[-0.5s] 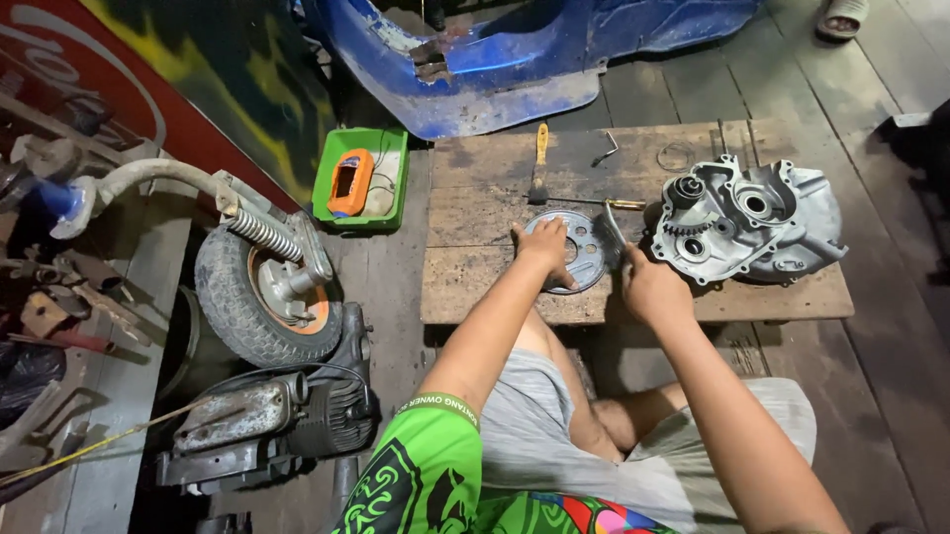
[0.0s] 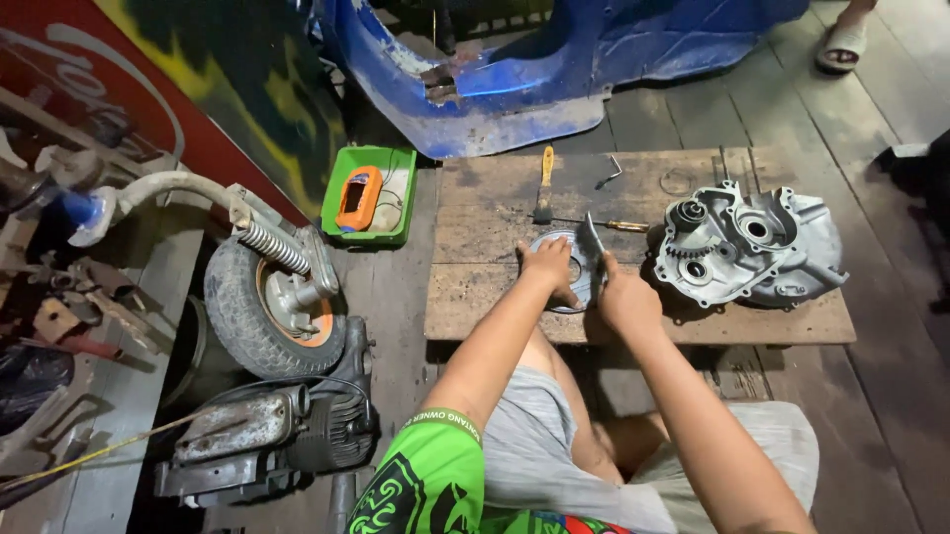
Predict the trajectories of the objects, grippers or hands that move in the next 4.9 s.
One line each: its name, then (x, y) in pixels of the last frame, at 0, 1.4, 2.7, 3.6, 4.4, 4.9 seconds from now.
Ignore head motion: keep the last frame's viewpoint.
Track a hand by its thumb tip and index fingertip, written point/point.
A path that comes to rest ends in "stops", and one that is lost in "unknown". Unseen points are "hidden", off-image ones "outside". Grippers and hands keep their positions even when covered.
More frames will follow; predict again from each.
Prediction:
wire brush: (594, 248) (611, 263) (586, 254) (616, 266) (593, 254) (611, 261)
left hand: (578, 304)/(566, 246) (573, 282)/(576, 255) (576, 280)/(565, 252) (578, 285)/(563, 251) stops
right hand: (608, 286)/(610, 257) (631, 310)/(624, 279) (611, 285)/(598, 257) (645, 313)/(631, 280) (610, 294)/(605, 264) (632, 309)/(628, 278)

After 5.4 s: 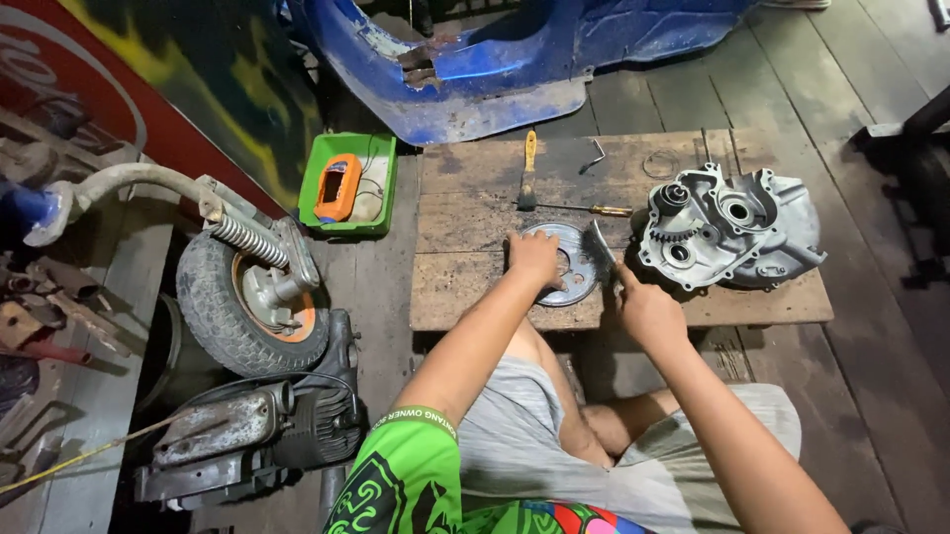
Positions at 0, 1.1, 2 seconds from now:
wire brush: (604, 252) (542, 256) (535, 245)
left hand: (561, 283)/(550, 242) (520, 255)/(516, 249) (505, 259)/(502, 257)
right hand: (626, 298)/(623, 268) (575, 295)/(558, 266) (560, 278)/(548, 252)

